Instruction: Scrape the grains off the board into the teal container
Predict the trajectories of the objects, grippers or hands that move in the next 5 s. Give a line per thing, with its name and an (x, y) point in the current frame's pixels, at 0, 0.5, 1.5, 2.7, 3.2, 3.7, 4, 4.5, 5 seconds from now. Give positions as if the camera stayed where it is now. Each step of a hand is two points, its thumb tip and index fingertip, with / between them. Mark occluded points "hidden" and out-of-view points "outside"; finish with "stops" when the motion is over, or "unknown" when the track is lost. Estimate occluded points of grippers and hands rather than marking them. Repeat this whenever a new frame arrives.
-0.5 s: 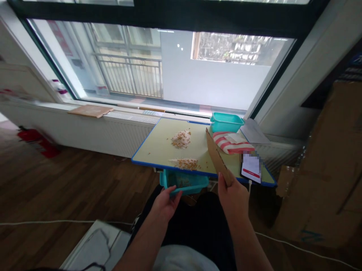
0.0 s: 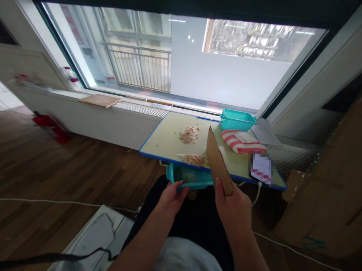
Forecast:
brown cardboard piece: (218, 161) (204, 164) hidden (164, 130) (167, 138) (172, 150) (175, 153) (179, 153) (183, 159)
shallow teal container: (191, 178) (184, 176) (177, 172) (177, 174) (177, 175) (183, 177) (187, 178) (187, 178) (195, 177)
smaller pile of grains: (196, 160) (189, 158) (182, 155) (182, 155) (182, 155) (183, 156) (188, 157) (187, 158) (189, 159)
left hand: (182, 182)/(177, 177) (179, 181)/(173, 176) (170, 178)/(166, 174) (168, 182)/(165, 178) (167, 183)/(162, 179) (173, 184)/(168, 178) (175, 182)/(170, 178) (175, 182)/(170, 176) (182, 181)/(177, 176)
right hand: (220, 180)/(220, 174) (206, 184)/(205, 176) unknown

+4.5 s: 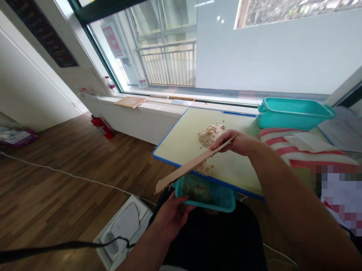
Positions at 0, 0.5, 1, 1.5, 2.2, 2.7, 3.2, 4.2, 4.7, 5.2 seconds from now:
brown cardboard piece: (194, 163) (198, 170) (204, 180) (206, 177) (236, 190) (267, 204) (239, 185) (213, 183) (199, 181) (148, 135)
shallow teal container: (205, 193) (215, 194) (218, 197) (225, 201) (217, 196) (217, 199) (209, 194) (200, 189) (193, 187) (188, 182)
smaller pile of grains: (205, 167) (208, 170) (220, 174) (218, 173) (214, 171) (214, 171) (214, 171) (208, 169) (200, 167) (199, 166)
left hand: (188, 197)/(184, 186) (197, 197)/(193, 188) (199, 199)/(196, 191) (205, 203)/(201, 194) (201, 202)/(197, 192) (202, 206)/(197, 195) (196, 198)/(192, 190) (191, 195)/(186, 185) (184, 193)/(180, 184) (178, 189)/(174, 184)
right hand: (218, 152)/(214, 147) (224, 155)/(220, 148) (230, 157)/(227, 151) (228, 139)/(232, 144) unknown

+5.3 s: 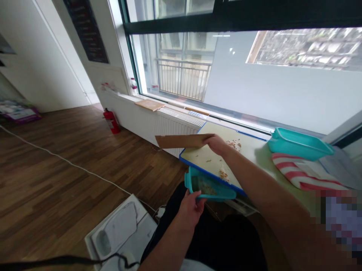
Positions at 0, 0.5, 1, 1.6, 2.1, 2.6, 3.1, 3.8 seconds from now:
brown cardboard piece: (183, 141) (199, 153) (205, 170) (223, 159) (224, 145) (214, 152) (214, 155) (210, 167)
shallow teal container: (209, 186) (197, 181) (208, 185) (225, 192) (224, 192) (218, 188) stops
left hand: (201, 192)/(195, 186) (190, 189)/(185, 184) (199, 191)/(194, 186) (216, 196)/(210, 190) (215, 196)/(209, 188) (210, 193)/(205, 185) (208, 194)/(203, 186) (208, 198)/(203, 189)
right hand: (201, 141)/(201, 139) (212, 149)/(212, 145) (223, 158)/(222, 154) (246, 166)/(247, 159) (245, 156)/(246, 150) (234, 159)/(233, 153) (233, 163)/(232, 155) (231, 175)/(229, 170)

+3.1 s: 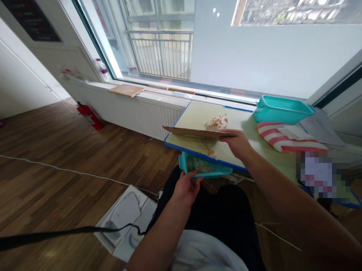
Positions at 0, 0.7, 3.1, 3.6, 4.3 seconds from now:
brown cardboard piece: (198, 133) (194, 146) (244, 103) (239, 106) (229, 101)
shallow teal container: (205, 166) (205, 168) (216, 175) (214, 173) (213, 177)
smaller pile of grains: (210, 151) (206, 153) (210, 176) (210, 175) (210, 180)
left hand: (196, 172)/(192, 166) (196, 176)/(191, 169) (204, 180)/(200, 175) (203, 180)/(198, 173) (202, 182)/(194, 176)
right hand: (218, 138)/(216, 131) (215, 151)/(212, 146) (252, 114)/(253, 110) (249, 118)/(250, 117) (239, 110)/(236, 110)

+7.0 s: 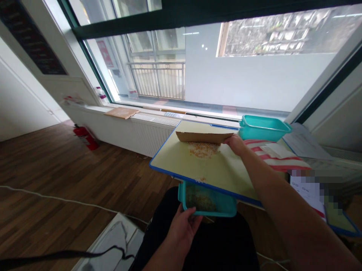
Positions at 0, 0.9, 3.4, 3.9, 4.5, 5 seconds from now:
brown cardboard piece: (204, 138) (203, 136) hidden (186, 160) (189, 165) (183, 154)
shallow teal container: (207, 200) (195, 192) (185, 188) (189, 189) (186, 189) (182, 188)
smaller pile of grains: (204, 202) (192, 193) hidden hidden hidden hidden
larger pile of grains: (204, 151) (204, 153) hidden (199, 162) (199, 166) (200, 160)
left hand: (194, 209)/(189, 201) (184, 200)/(179, 194) (179, 196)/(173, 191) (185, 195)/(179, 190) (182, 195)/(175, 191) (176, 196)/(171, 190)

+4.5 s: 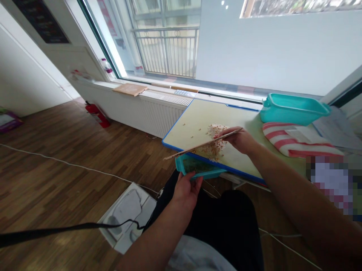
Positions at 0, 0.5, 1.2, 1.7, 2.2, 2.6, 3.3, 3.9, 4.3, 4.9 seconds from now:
brown cardboard piece: (204, 145) (197, 133) (190, 120) (192, 132) (193, 138) (196, 146) (198, 157) (201, 165) (203, 172) (209, 176)
shallow teal container: (199, 167) (196, 165) (193, 165) (198, 167) (198, 167) (201, 170) (211, 175) (218, 178) (223, 181) (230, 184)
larger pile of grains: (214, 147) (215, 141) (215, 141) (212, 145) (211, 147) (212, 148) (219, 143) (224, 137) (226, 139) (226, 139)
left hand: (195, 172)/(189, 168) (190, 172)/(184, 167) (187, 171)/(181, 167) (192, 173)/(186, 168) (192, 175)/(185, 170) (194, 177)/(188, 170) (203, 180)/(195, 173) (207, 180)/(199, 171) (212, 181)/(205, 175) (217, 184)/(209, 178)

